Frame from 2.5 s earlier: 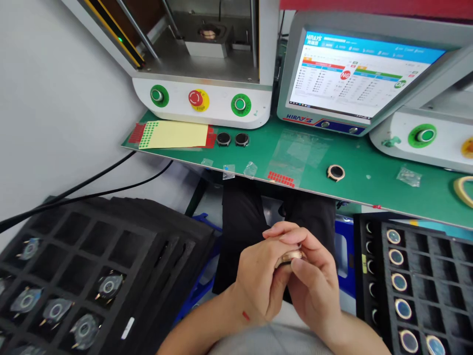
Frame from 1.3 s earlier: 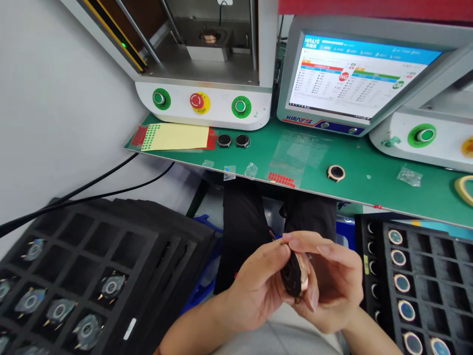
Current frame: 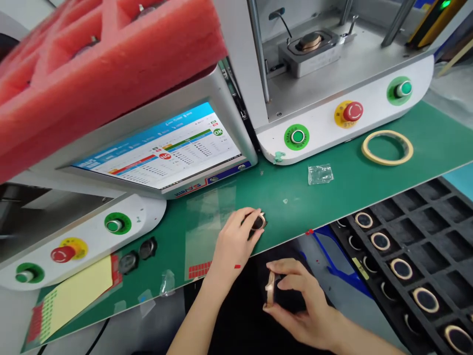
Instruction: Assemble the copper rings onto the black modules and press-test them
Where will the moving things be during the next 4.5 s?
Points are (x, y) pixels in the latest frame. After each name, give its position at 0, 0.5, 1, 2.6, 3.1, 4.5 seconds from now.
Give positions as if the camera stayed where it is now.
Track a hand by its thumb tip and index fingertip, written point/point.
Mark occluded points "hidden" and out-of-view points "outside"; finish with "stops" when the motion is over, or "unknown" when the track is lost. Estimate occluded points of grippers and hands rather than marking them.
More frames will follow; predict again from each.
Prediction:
copper-rimmed black watch module: (271, 289) (273, 276) (261, 208) (258, 209) stops
copper-rimmed black watch module: (258, 221) (257, 225) (222, 219) (222, 217) (222, 217) (19, 187)
copper-rimmed black watch module: (310, 41) (310, 41) (310, 41) (307, 9) (281, 213) hidden
left hand: (258, 225)/(261, 212) (254, 234)/(260, 217) (228, 223)/(223, 211) outside (191, 257)/(197, 246) (18, 188)/(9, 183)
right hand: (273, 303)/(278, 289) (277, 289)/(280, 277) (262, 217)/(251, 200) (308, 9)/(319, 23) (294, 208)/(285, 203) (258, 218)/(243, 204)

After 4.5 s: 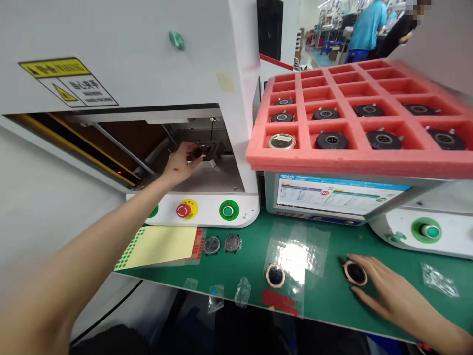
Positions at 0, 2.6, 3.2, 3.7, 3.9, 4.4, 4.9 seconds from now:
copper-rimmed black watch module: (356, 273) outside outside outside hidden hidden hidden
copper-rimmed black watch module: (275, 275) (275, 275) (278, 275) outside outside hidden hidden
left hand: (205, 156)/(196, 148) (244, 242)/(250, 244) (279, 287)/(287, 276) outside outside unknown
right hand: (355, 282)/(345, 258) (318, 228)/(322, 219) (312, 234)/(316, 231) outside unknown

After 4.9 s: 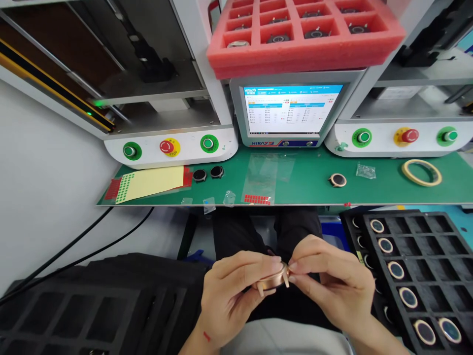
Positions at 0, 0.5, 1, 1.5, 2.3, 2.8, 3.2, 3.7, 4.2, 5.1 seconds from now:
copper-rimmed black watch module: (272, 280) (275, 286) (273, 281) (273, 267) (254, 220) (271, 199) outside (271, 6) hidden hidden
copper-rimmed black watch module: (338, 179) (338, 179) (338, 179) (338, 179) (338, 179) (338, 179) (338, 179) (338, 179) (334, 177) (295, 247)
left hand: (269, 287)/(282, 268) (275, 297)/(287, 272) (275, 292)/(285, 270) (268, 270)/(277, 254) (256, 225)/(260, 209) (256, 201)/(256, 204) (266, 181)/(269, 187) (263, 181)/(267, 187) (266, 181)/(267, 186) (313, 252)/(311, 248)
right hand: (288, 276)/(289, 276) (290, 288)/(292, 287) (290, 284)/(291, 284) (294, 264)/(292, 272) (251, 290)/(271, 269) (273, 201)/(269, 189) outside outside (330, 166)/(340, 159) (316, 273)/(317, 230)

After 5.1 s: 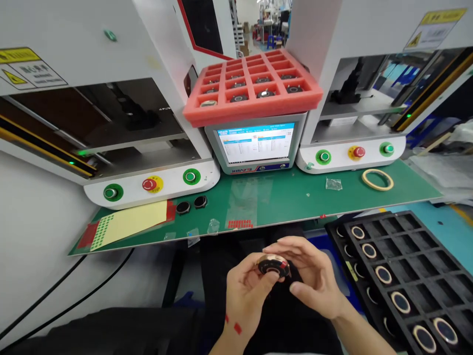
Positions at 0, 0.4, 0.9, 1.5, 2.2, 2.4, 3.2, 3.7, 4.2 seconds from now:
copper-rimmed black watch module: (273, 266) (269, 288) (273, 293) (272, 295) (268, 297) (268, 295) (246, 256) (239, 260) (179, 272)
left hand: (281, 267)/(281, 264) (269, 289)/(275, 278) unknown
right hand: (283, 287)/(279, 246) (285, 284)/(284, 280) (294, 297)/(298, 298) (290, 291)/(286, 288) (286, 292)/(278, 283) (285, 287)/(278, 288) (243, 313)/(246, 322) (234, 290)/(253, 300) (209, 238)/(209, 232)

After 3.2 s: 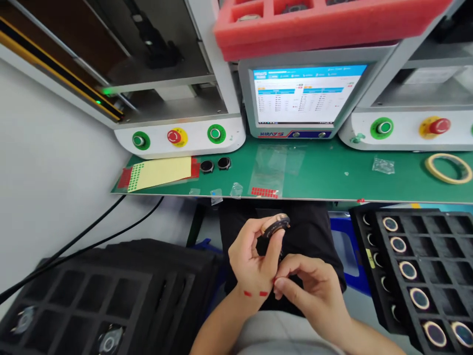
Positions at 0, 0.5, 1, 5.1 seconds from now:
copper-rimmed black watch module: (276, 226) (280, 229) (223, 226) (444, 296)
copper-rimmed black watch module: (463, 333) (463, 333) hidden (434, 278)
left hand: (279, 230)/(280, 222) (265, 231)/(263, 222) (203, 219)/(207, 218) (330, 242)/(324, 248)
right hand: (272, 281)/(275, 290) (262, 256)/(278, 268) (231, 200)/(232, 194) (447, 290)/(439, 286)

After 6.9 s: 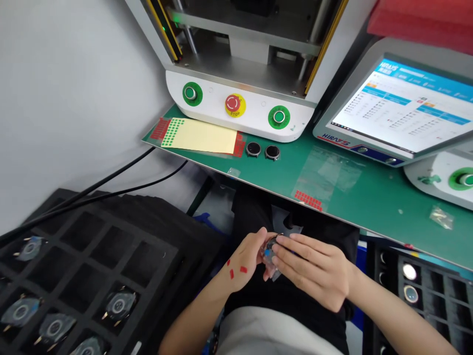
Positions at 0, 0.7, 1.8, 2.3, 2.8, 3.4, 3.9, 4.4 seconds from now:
copper-rimmed black watch module: (272, 250) (313, 256) outside outside outside hidden hidden hidden
copper-rimmed black watch module: outside outside outside outside outside (336, 280) (258, 254) (246, 236)
clear film with blue tab: (271, 258) (297, 261) hidden hidden hidden hidden hidden hidden
left hand: (268, 227)/(290, 250) (292, 245)/(306, 237) (373, 288)/(353, 273) unknown
right hand: (284, 275)/(272, 264) (299, 263)/(300, 247) outside outside outside (355, 274)/(350, 256) (237, 174)/(238, 168) (233, 169)/(236, 173)

